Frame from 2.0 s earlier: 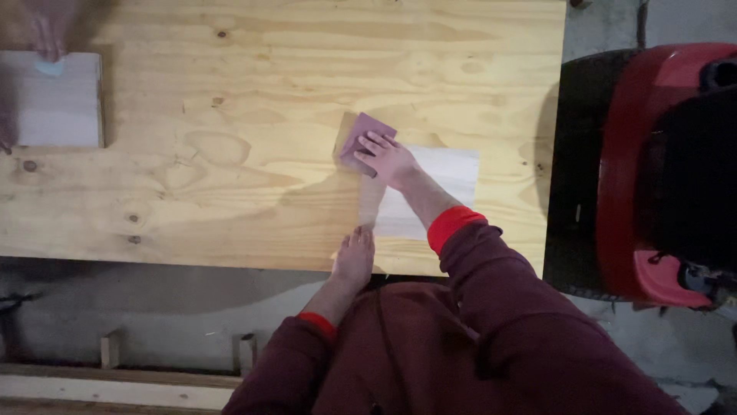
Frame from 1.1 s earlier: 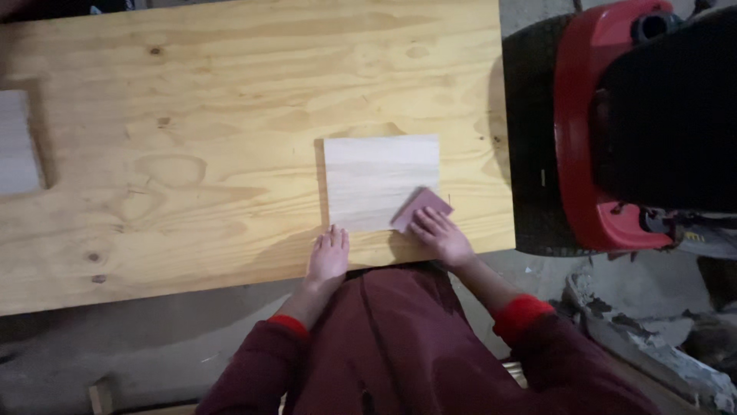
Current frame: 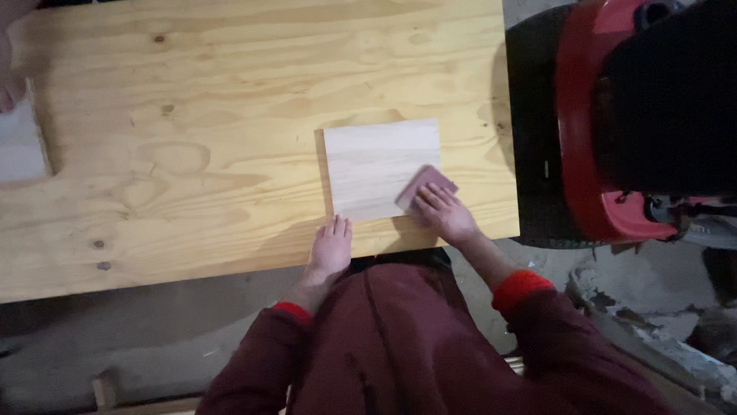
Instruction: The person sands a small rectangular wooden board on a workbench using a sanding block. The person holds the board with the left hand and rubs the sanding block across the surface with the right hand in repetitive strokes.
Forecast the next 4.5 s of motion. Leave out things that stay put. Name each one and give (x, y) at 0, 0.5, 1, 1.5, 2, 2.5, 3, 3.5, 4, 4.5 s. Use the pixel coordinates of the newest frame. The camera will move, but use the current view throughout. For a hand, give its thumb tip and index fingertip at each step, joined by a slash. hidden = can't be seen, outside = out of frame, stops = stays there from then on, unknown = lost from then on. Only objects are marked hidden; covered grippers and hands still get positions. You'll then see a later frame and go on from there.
maroon sanding block: (426, 191) (369, 181) (434, 175) (405, 148) (427, 121) (437, 206) (425, 120) (436, 206) (425, 129) (437, 196)
right hand: (419, 218)/(408, 200) (365, 209)/(356, 187) (425, 201)/(418, 179) (389, 182)/(388, 152) (409, 147)/(420, 120) (421, 225)/(430, 200) (408, 146)/(418, 122) (423, 234)/(429, 208) (404, 150)/(420, 123) (422, 216)/(432, 190)

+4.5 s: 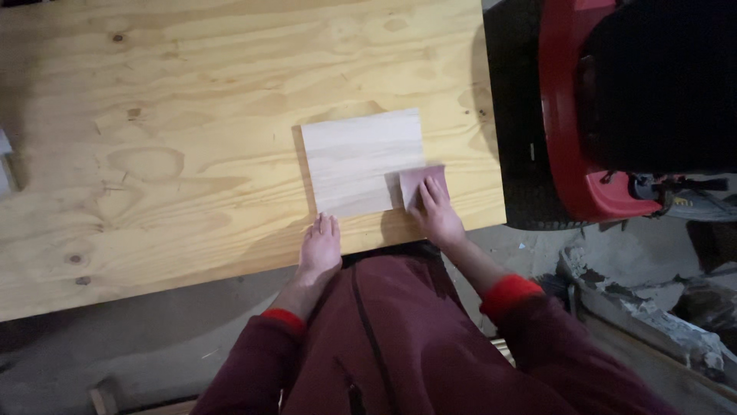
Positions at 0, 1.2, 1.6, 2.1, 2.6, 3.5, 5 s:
maroon sanding block: (424, 188) (423, 203) (366, 208) (424, 203) (410, 118) (418, 177) (413, 174)
left hand: (333, 238)/(334, 216) (332, 239)/(336, 216) (331, 239)/(335, 214) (331, 239)/(336, 216) (335, 242)/(337, 218) (335, 236)/(339, 218) (345, 231)/(352, 216)
right hand: (410, 209)/(418, 181) (413, 223)/(416, 199) (363, 232)/(356, 212) (415, 225)/(416, 201) (396, 139)/(405, 113) (408, 211)/(412, 183) (395, 192)/(403, 164)

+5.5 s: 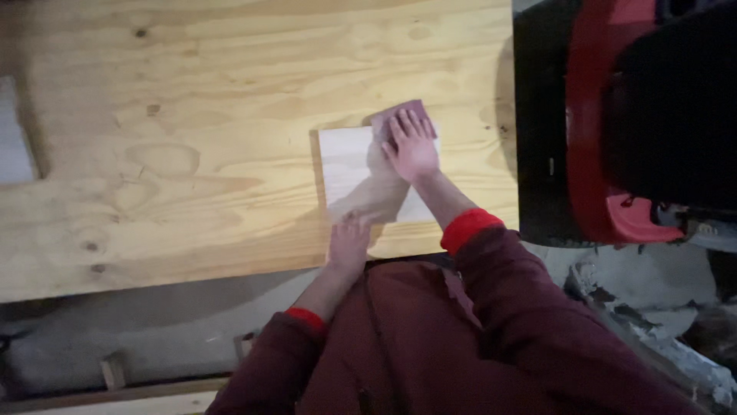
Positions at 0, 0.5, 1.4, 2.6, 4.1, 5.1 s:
maroon sanding block: (403, 126) (383, 128) (428, 221) (426, 208) (410, 139) (401, 154)
left hand: (366, 243)/(371, 221) (365, 242)/(369, 223) (357, 242)/(369, 225) (341, 231)/(343, 209) (340, 219)/(334, 180) (339, 217)/(333, 178)
right hand: (380, 145)/(388, 117) (366, 144)/(370, 120) (413, 241)/(409, 221) (411, 230)/(407, 212) (395, 166)/(393, 138) (385, 183)/(380, 156)

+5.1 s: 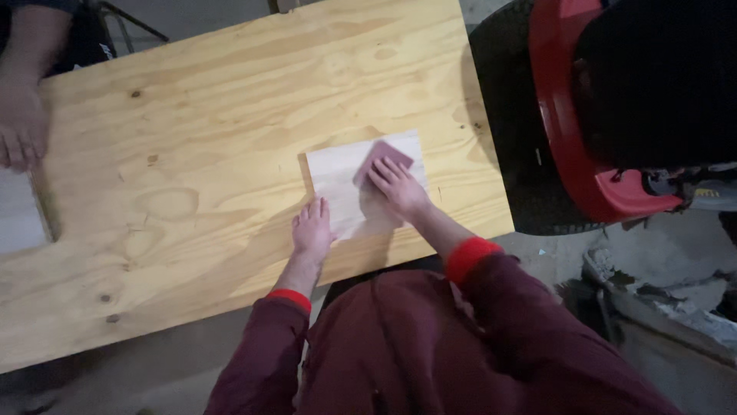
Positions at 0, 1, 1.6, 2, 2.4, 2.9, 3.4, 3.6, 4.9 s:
maroon sanding block: (383, 167) (424, 218) (403, 142) (422, 207) (383, 210) (316, 189) (335, 146) (375, 134) (407, 139)
left hand: (336, 237)/(324, 200) (335, 239)/(323, 201) (333, 239)/(321, 202) (335, 239)/(321, 204) (345, 262)/(341, 240) (340, 252)/(341, 241) (337, 255)/(339, 242) (338, 259)/(339, 243) (340, 264)/(343, 240)
right hand: (373, 196)/(365, 172) (413, 239)/(407, 219) (391, 165)/(392, 140) (411, 229)/(407, 207) (376, 233)/(366, 215) (322, 212)/(305, 204) (334, 168)/(324, 150) (365, 155)/(363, 134) (391, 160)/(397, 134)

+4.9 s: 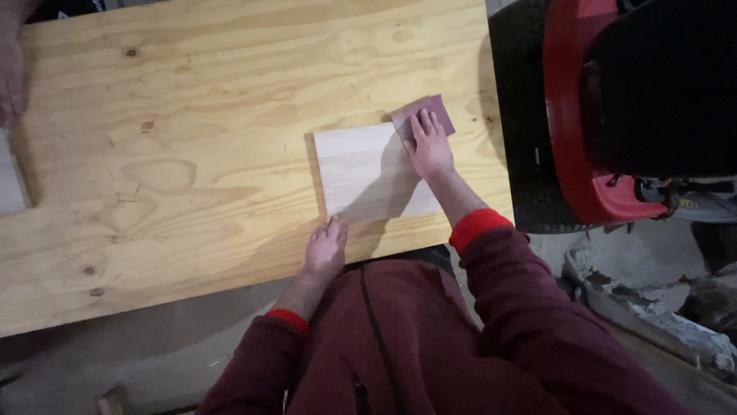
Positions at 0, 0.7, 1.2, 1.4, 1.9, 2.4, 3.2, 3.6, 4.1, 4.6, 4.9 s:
maroon sanding block: (423, 122) (380, 213) (438, 195) (435, 151) (339, 127) (316, 173) (316, 143) (390, 115) (434, 175) (379, 216) (426, 208)
right hand: (403, 144)/(412, 116) (376, 238)/(364, 221) (422, 215)/(424, 192) (417, 175)/(419, 151) (331, 154)/(321, 134) (327, 159)/(307, 156) (314, 169)/(301, 160) (378, 141)/(372, 120) (422, 201)/(416, 182) (383, 236)/(366, 228) (419, 233)/(408, 218)

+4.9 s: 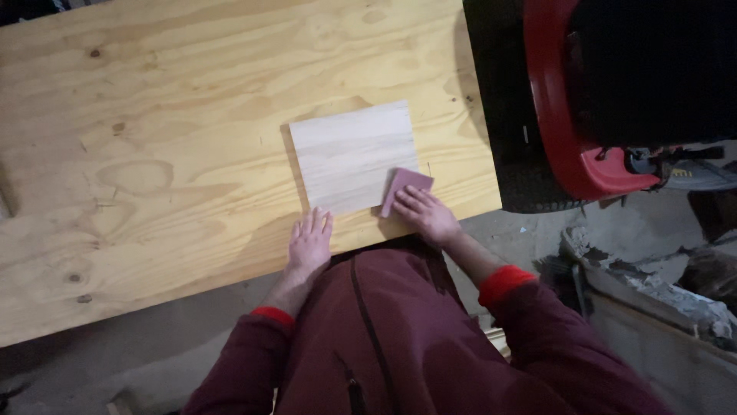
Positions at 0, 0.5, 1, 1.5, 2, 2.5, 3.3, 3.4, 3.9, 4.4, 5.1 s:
maroon sanding block: (407, 194) (394, 107) (302, 138) (362, 151) (320, 126) (361, 153) (306, 141) (310, 137) (346, 137) (340, 155) (338, 106)
right hand: (401, 220)/(388, 205) (386, 136)/(378, 116) (303, 163)/(289, 151) (357, 180)/(347, 166) (317, 154)/(306, 141) (361, 175)/(350, 163) (309, 164)/(298, 144) (312, 159)/(302, 139) (346, 169)/(340, 139) (340, 192)/(333, 161) (329, 138)/(331, 106)

